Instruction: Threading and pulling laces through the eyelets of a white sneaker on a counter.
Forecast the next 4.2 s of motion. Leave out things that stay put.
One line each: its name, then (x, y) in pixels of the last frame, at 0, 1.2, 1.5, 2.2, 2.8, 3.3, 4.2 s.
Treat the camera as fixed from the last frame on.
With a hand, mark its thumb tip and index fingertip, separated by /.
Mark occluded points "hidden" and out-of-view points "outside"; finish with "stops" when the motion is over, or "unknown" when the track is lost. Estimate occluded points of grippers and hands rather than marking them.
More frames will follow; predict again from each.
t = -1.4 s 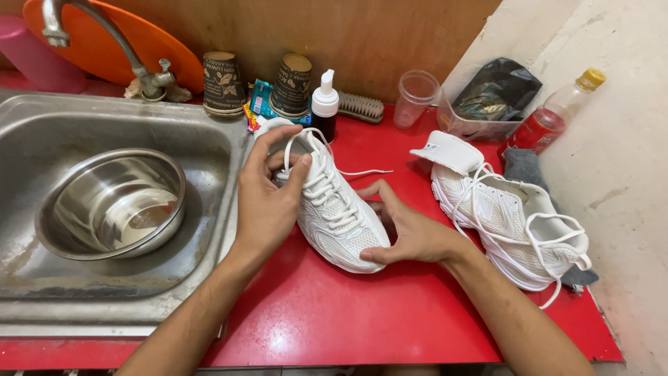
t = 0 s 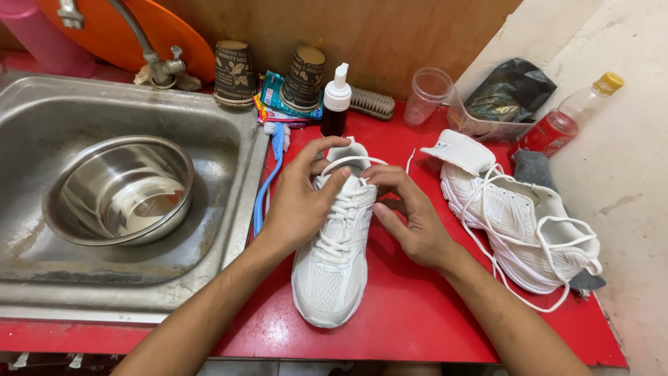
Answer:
white sneaker: (334, 236) (349, 242) (349, 240) (383, 240) (347, 237) (345, 234) (340, 222)
white shoelace: (339, 214) (356, 223) (357, 221) (381, 207) (369, 201) (362, 202) (358, 202)
left hand: (348, 171)/(353, 138) (345, 219)/(356, 200) (351, 201)/(349, 199) (372, 209)/(327, 212) (362, 201)/(331, 204) (342, 184)/(328, 193) (296, 127)/(306, 159)
right hand: (377, 204)/(366, 183) (378, 214)/(371, 203) (385, 204)/(377, 203) (394, 199)/(423, 218) (404, 180)/(422, 203) (391, 200)/(409, 217) (366, 216)/(378, 202)

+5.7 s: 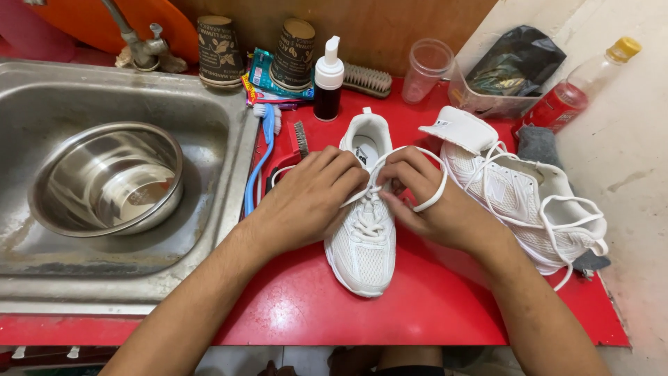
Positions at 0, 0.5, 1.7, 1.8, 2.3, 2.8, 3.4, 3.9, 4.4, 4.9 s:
white shoelace: (369, 196) (373, 201) (367, 188) (366, 187) (359, 191) (355, 179) (357, 198) (356, 205) (363, 201) (368, 201)
left hand: (354, 194)/(358, 188) (359, 200)/(358, 191) (350, 154)/(341, 143) (349, 153)/(347, 137) (346, 154)/(345, 149) (308, 122)/(290, 155) (330, 180)/(354, 141) (347, 203)/(351, 181) (342, 203)/(353, 179) (340, 205)/(350, 181)
right hand: (382, 195)/(379, 182) (379, 197)/(384, 193) (381, 186)/(373, 182) (382, 187)/(375, 184) (377, 189)/(370, 190) (387, 183)/(381, 181) (381, 182)/(376, 183) (371, 196)/(361, 178) (387, 182)/(389, 165) (386, 179)/(414, 198)

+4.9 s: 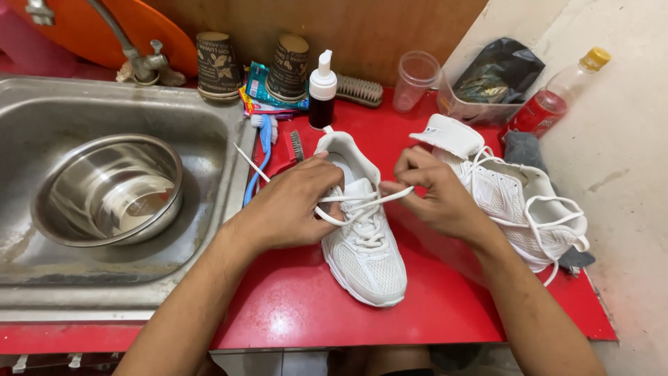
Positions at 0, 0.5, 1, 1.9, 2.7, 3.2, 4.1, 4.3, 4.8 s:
white sneaker: (360, 219) (356, 222) (353, 221) (357, 225) (343, 213) (343, 215) (339, 213) (342, 213) (351, 212)
white shoelace: (363, 205) (363, 214) (355, 210) (360, 218) (350, 206) (347, 211) (342, 205) (346, 204) (357, 206)
left hand: (337, 210)/(346, 186) (336, 209)/(340, 191) (312, 196)/(336, 178) (358, 220)/(352, 212) (346, 204)/(335, 200) (323, 214)/(339, 199) (340, 167)/(347, 145) (326, 178)/(338, 167) (342, 201)/(339, 198)
right hand: (380, 183)/(407, 201) (376, 204)/(404, 212) (392, 208)/(385, 151) (369, 212)/(371, 213) (368, 200)/(363, 199) (365, 204)/(359, 201) (361, 205)/(352, 198) (364, 201)/(357, 198) (376, 203)/(376, 198)

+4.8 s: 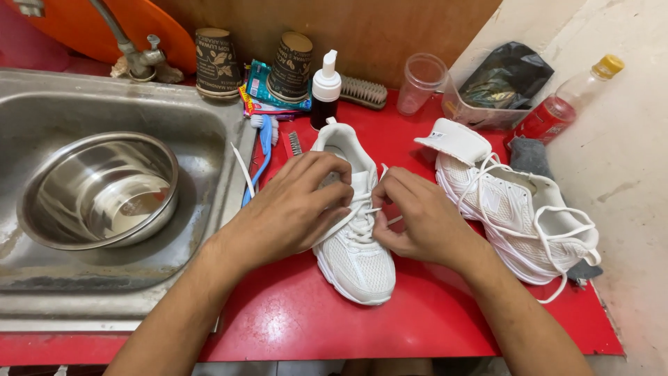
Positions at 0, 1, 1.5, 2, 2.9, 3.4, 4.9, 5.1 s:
white sneaker: (353, 219) (366, 219) (347, 206) (366, 210) (363, 218) stops
white shoelace: (359, 214) (366, 211) (352, 193) (368, 201) (363, 213) (373, 217) (370, 233) (366, 221)
left hand: (344, 208)/(341, 206) (347, 201)/(357, 191) (312, 173)/(318, 172) (344, 203)/(324, 205) (349, 205)/(329, 205) (369, 222)/(379, 180) (373, 221)/(366, 225) (364, 209)/(357, 212)
right hand: (378, 211)/(379, 205) (385, 199)/(375, 201) (387, 205)/(406, 209) (395, 177)/(406, 195) (386, 185)/(399, 204) (386, 181)/(399, 202) (381, 222)/(379, 221) (382, 235)/(383, 220)

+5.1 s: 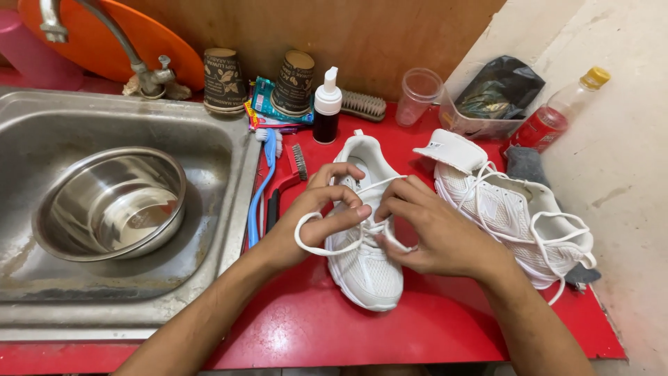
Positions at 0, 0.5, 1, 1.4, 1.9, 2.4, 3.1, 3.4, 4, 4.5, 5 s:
white sneaker: (366, 226) (360, 223) (361, 224) (373, 217) (372, 217) (336, 237) (336, 236) (339, 230) (350, 232) stops
white shoelace: (367, 230) (321, 209) (358, 230) (376, 219) (380, 216) (363, 232) (363, 239) (361, 243) (365, 247) (362, 244) (355, 254)
left hand: (365, 218)/(358, 221) (182, 118)/(208, 146) (342, 203)/(326, 169) (360, 218)/(355, 217) (352, 224)/(352, 217) (330, 191)/(332, 192) (337, 227)/(331, 216) (333, 215)/(335, 211) (345, 228)/(333, 220) (330, 186)/(316, 201) (346, 197)/(354, 192)
right hand: (384, 243)/(384, 228) (378, 249)/(381, 230) (375, 245)/(380, 230) (389, 218)/(423, 216) (410, 201)/(423, 195) (463, 160)/(464, 174) (413, 183)/(419, 191) (387, 198)/(390, 206) (389, 193)/(392, 200) (396, 205)/(404, 213) (402, 204)/(399, 196)

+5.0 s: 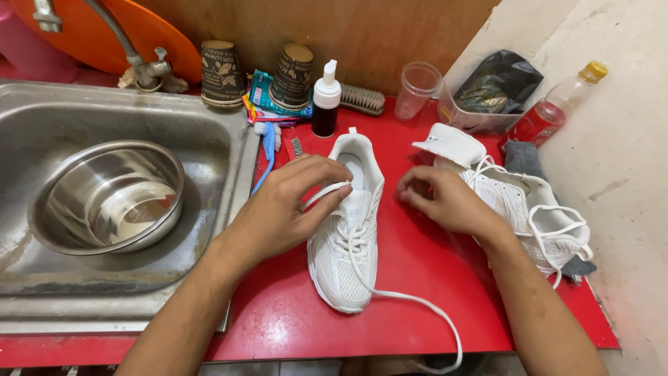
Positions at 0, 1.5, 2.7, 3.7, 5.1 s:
white shoelace: (355, 247) (360, 232) (355, 236) (356, 237) (353, 225)
left hand: (346, 190)/(354, 185) (362, 192)/(373, 183) (363, 203)/(361, 194) (358, 214)/(366, 205) (352, 208)/(349, 206)
right hand: (401, 198)/(398, 190) (372, 188)/(365, 181) (367, 206)/(370, 190) (379, 217)/(378, 219) (378, 221)/(380, 218)

